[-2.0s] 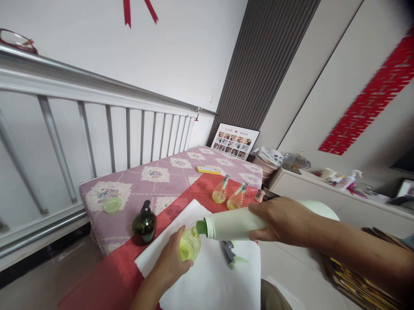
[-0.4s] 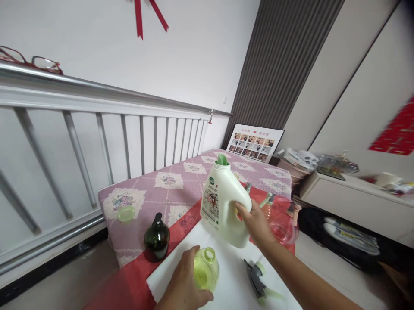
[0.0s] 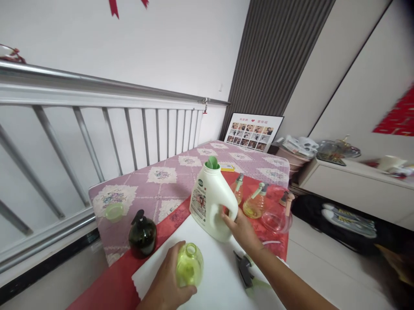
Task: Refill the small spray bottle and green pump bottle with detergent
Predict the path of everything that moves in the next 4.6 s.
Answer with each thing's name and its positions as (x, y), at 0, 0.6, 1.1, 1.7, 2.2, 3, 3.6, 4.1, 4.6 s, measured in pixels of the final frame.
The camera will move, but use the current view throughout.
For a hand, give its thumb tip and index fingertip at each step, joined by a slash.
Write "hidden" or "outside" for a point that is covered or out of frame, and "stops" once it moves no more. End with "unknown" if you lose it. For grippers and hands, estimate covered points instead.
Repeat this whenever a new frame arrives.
yellow-green clear spray bottle: (190, 266) (186, 261) (188, 263) (206, 281) (217, 309) outside stops
grey and green spray trigger head: (246, 271) (246, 271) (243, 268) (263, 243) (278, 224) (271, 271) (277, 265) (275, 263) (272, 261)
left hand: (189, 291)/(181, 243) (191, 281)/(179, 240) (202, 281)/(177, 242) (217, 298)/(192, 258) outside/(198, 289) outside/(204, 288) outside/(204, 286) stops
right hand: (221, 212)/(223, 210) (257, 265)/(242, 250) (257, 268)/(240, 262) (268, 254)/(244, 249) (272, 230)/(265, 227) (269, 288)/(246, 272) (267, 282)/(251, 266) (265, 275)/(247, 257) (270, 275)/(243, 258)

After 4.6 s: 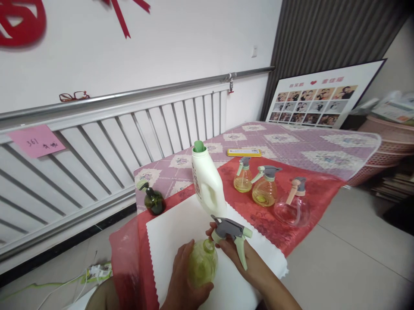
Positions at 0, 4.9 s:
grey and green spray trigger head: (230, 230) (187, 250)
right hand: (219, 236)/(209, 224) (200, 264)/(186, 246)

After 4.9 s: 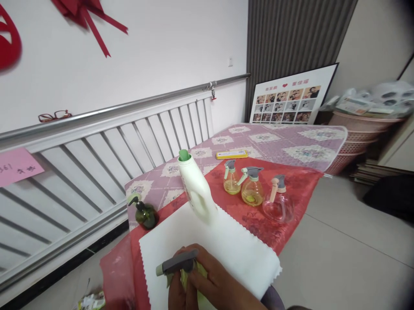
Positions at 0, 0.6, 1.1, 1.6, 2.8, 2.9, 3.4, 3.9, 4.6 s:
grey and green spray trigger head: (178, 263) (182, 262) (186, 260) stops
right hand: (191, 276)/(177, 258) (194, 275)/(181, 267) (194, 272)/(180, 264) (195, 275)/(188, 263) (188, 272)/(184, 265) (189, 273)/(184, 265) (190, 273)/(183, 266) (194, 274)/(191, 265) (199, 266)/(202, 267)

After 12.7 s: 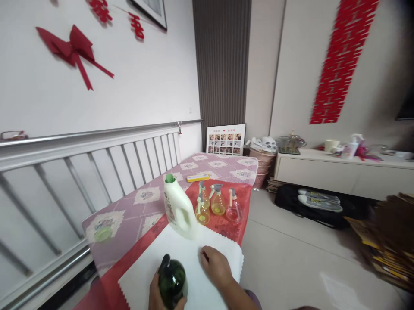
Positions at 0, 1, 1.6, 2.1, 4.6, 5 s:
black pump head: (166, 262) (169, 258) (171, 255) (170, 252) (133, 271) (133, 271)
right hand: (204, 255)/(200, 260) (167, 266)/(167, 261) (166, 268)/(169, 255) (166, 268)/(170, 248) (183, 211)/(184, 208) (184, 209)/(185, 206)

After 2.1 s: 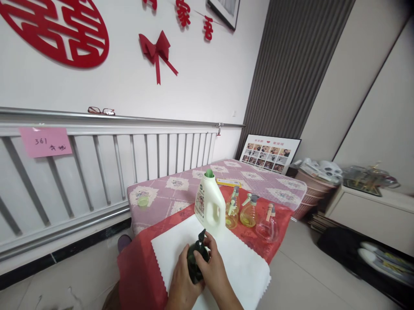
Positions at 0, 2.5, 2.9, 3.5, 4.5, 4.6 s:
large pale green detergent jug: (210, 206) (209, 205) (215, 207) (256, 249) (272, 267) (273, 267)
black pump head: (201, 239) (162, 241) stops
right hand: (198, 250)/(201, 236) (216, 209)/(216, 206) (221, 207)/(220, 205) (253, 225)/(252, 226) (244, 239)/(255, 244) (245, 241)/(255, 244)

